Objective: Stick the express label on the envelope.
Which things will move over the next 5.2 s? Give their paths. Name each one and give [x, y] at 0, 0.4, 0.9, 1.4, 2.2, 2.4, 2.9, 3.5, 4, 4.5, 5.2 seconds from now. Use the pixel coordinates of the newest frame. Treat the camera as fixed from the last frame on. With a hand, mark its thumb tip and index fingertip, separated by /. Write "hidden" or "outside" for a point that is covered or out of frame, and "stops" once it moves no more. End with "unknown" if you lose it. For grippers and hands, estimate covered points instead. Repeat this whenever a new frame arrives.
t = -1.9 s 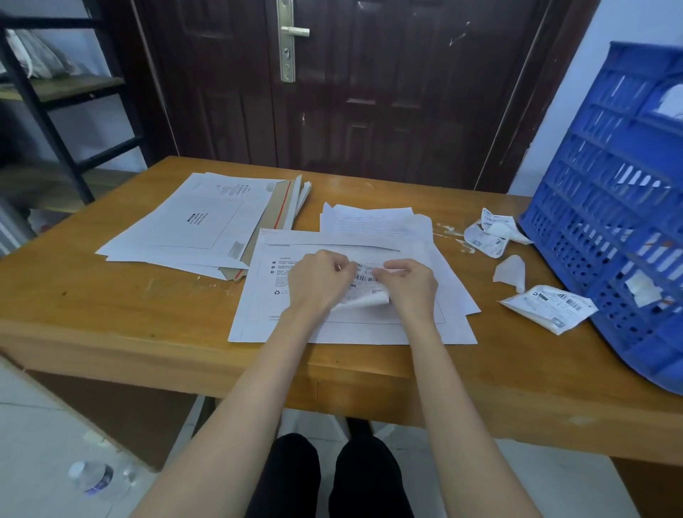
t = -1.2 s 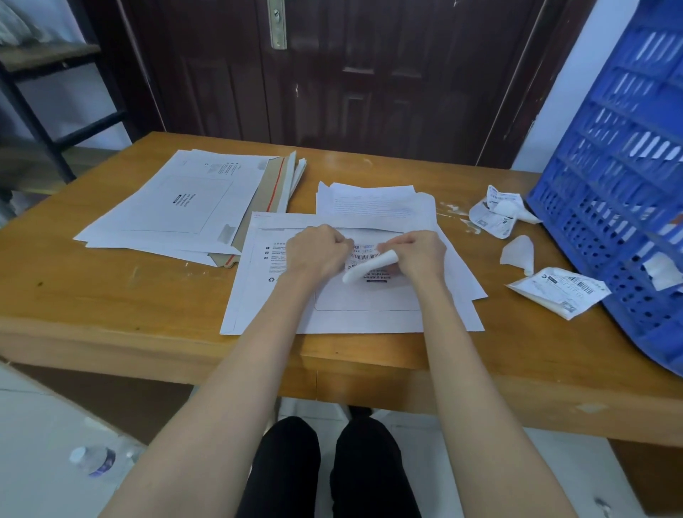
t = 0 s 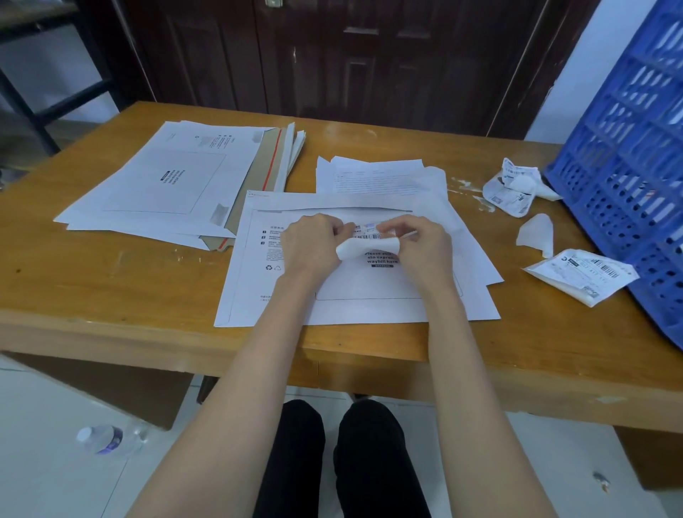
white express label with barcode: [367, 241] [368, 244] [371, 241] [369, 240] [372, 249] [371, 251] [377, 256] [372, 248] [375, 258] stops
left hand: [348, 218]/[335, 245] [350, 219]/[336, 240] [341, 226]/[334, 239] [337, 235]/[337, 241] [361, 237]/[361, 225] [367, 244]/[366, 232] [367, 289]/[369, 266] [363, 268]/[356, 273] [360, 287]/[363, 283] [369, 251]/[369, 282] [364, 271]/[364, 244]
right hand: [393, 240]/[379, 228] [385, 234]/[388, 225] [386, 239]/[389, 226] [392, 236]/[377, 230] [392, 237]/[377, 231] [393, 238]/[381, 235] [387, 231]/[380, 229] [389, 235]/[382, 230] [382, 234]/[383, 231] [372, 246]/[381, 235] [381, 259]/[384, 235]

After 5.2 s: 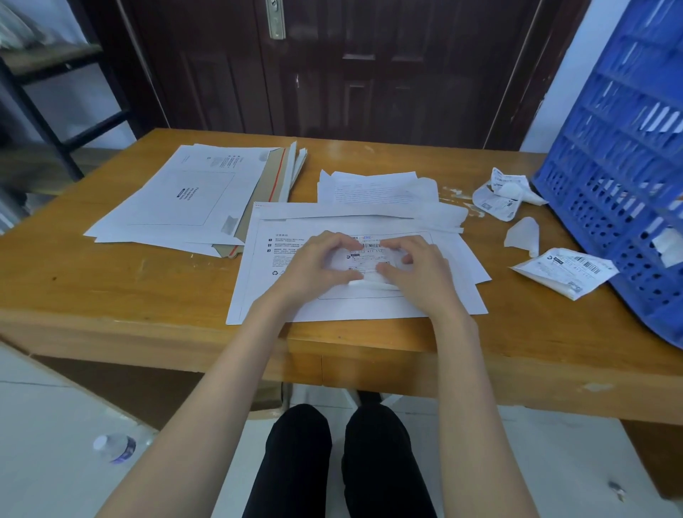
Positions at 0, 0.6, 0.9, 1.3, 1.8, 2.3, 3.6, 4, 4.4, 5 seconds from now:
white express label with barcode: [368, 264] [370, 267] [370, 266] [368, 265] [371, 266] [371, 268] [373, 264] [366, 275] [384, 244] hidden
sealed white and orange express envelope: [354, 265] [354, 265] [354, 265] [354, 265] [354, 265] [354, 265] [354, 265] [348, 259] [356, 212] [350, 75]
left hand: [361, 272]/[361, 248] [371, 291]/[366, 238] [372, 272]/[361, 230] [349, 250]/[346, 232] [353, 245]/[345, 232] [377, 300]/[346, 234] [294, 242]/[242, 228] [291, 250]/[263, 238] [280, 168]/[298, 172] outside
right hand: [377, 261]/[379, 240] [381, 286]/[381, 241] [388, 252]/[386, 231] [395, 240]/[392, 228] [407, 281]/[395, 250] [393, 287]/[391, 253] [420, 219]/[468, 201] [376, 232]/[407, 190] [342, 138]/[367, 172] outside/[344, 54]

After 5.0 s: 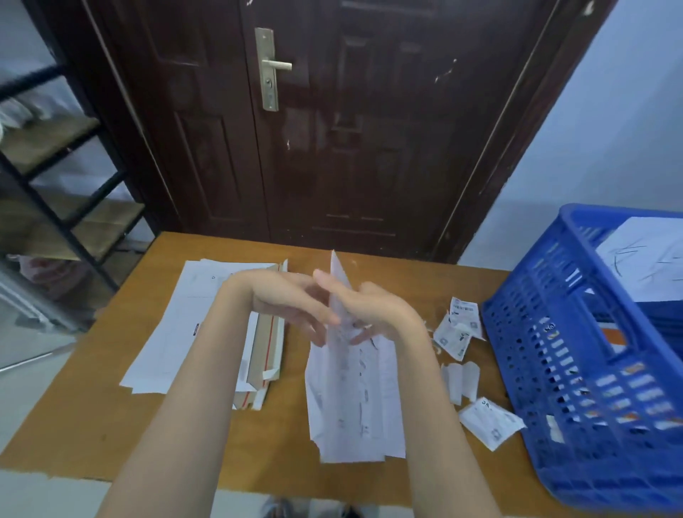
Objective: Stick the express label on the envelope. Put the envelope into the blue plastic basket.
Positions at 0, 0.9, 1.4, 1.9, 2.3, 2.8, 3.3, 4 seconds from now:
sealed white and orange express envelope: [341, 358] [343, 337] [347, 340] [368, 304] [397, 276] [558, 229] outside [657, 350]
left hand: [343, 322]/[358, 309] [288, 321]/[286, 320] [297, 322]/[293, 321] [321, 272]/[300, 270] [347, 245]/[337, 243] [522, 165]/[520, 163] outside [642, 327]/[606, 320]
right hand: [314, 268]/[337, 295] [401, 319]/[409, 324] [409, 332]/[417, 330] [440, 285]/[452, 283] [492, 248]/[502, 247] outside outside outside

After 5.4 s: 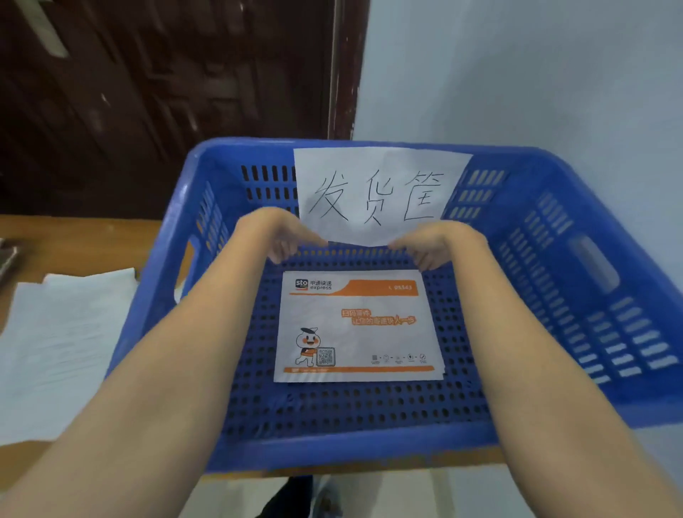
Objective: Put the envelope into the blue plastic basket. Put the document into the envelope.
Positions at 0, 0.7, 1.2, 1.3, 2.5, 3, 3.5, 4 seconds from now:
left hand: [328, 247]/[293, 255] outside outside outside outside outside outside outside
right hand: [382, 246]/[407, 255] outside/[33, 78] outside outside outside outside outside outside

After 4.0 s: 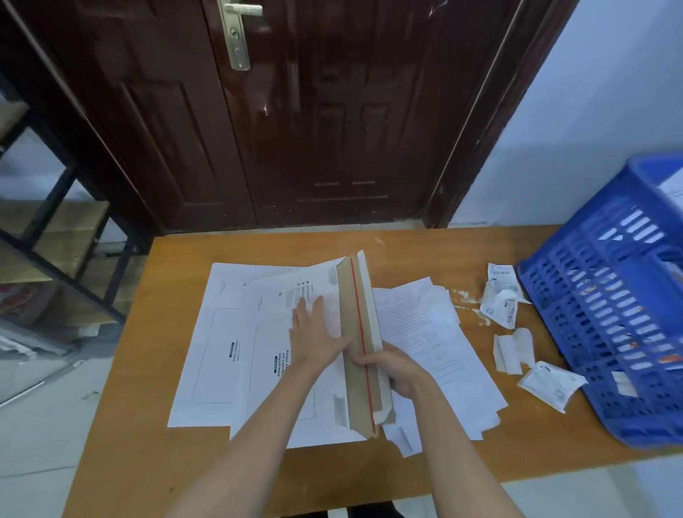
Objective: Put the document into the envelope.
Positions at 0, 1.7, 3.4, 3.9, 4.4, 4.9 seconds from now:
white envelope with open brown flap: [304, 358] [295, 361] [300, 342] [303, 341] [325, 347] [344, 358]
left hand: [347, 338]/[320, 297] [328, 340]/[334, 306] [293, 299]/[315, 280] [296, 306]/[313, 287] [327, 320]/[338, 297] [347, 327]/[355, 303]

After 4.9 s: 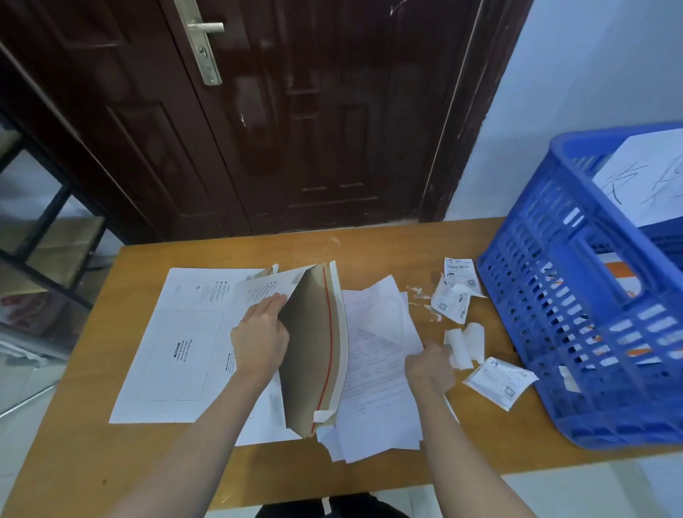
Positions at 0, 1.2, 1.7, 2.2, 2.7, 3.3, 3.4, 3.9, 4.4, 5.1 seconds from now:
white envelope with open brown flap: [269, 355] [265, 353] [260, 344] [257, 341] [257, 341] [257, 344] [258, 346] [259, 346] [258, 343] [261, 341]
printed document sheet: [379, 361] [423, 323] [418, 321] [419, 307] [404, 309] [347, 320] [340, 317] [337, 306] [333, 305] [324, 309]
left hand: [270, 324]/[281, 300] [268, 321]/[274, 297] [266, 314]/[272, 290] [261, 309]/[265, 284] [265, 309]/[268, 285] [274, 307]/[275, 280] [277, 309]/[279, 282] [280, 306]/[279, 282] [274, 303]/[276, 282] [280, 295]/[279, 275]
right hand: [419, 359]/[426, 351] [471, 325]/[474, 315] [472, 319]/[466, 310] [478, 322]/[474, 315] [459, 308]/[457, 312] [402, 278]/[397, 279] [392, 270]/[389, 271] [380, 269]/[382, 272] [355, 302]/[365, 299] [351, 309]/[359, 298]

